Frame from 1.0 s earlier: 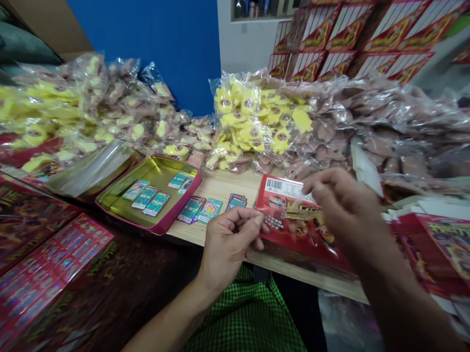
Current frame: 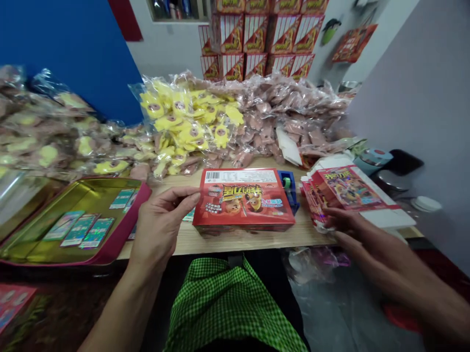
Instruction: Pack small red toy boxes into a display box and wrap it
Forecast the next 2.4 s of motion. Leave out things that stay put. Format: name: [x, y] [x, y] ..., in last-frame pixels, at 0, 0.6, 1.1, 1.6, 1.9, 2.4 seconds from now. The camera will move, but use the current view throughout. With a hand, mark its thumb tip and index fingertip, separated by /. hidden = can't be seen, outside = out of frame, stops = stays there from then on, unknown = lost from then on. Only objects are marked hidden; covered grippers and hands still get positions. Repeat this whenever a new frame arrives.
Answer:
left hand: [205, 195]/[198, 190] [204, 193]/[200, 191] [206, 189]/[205, 189] [207, 190]/[207, 189] [207, 190]/[208, 192] [226, 233]/[217, 192]
right hand: [332, 235]/[322, 217] [292, 224]/[291, 194] [279, 197]/[286, 203] [276, 195]/[290, 208] [279, 194]/[292, 204] [269, 228]/[261, 197]

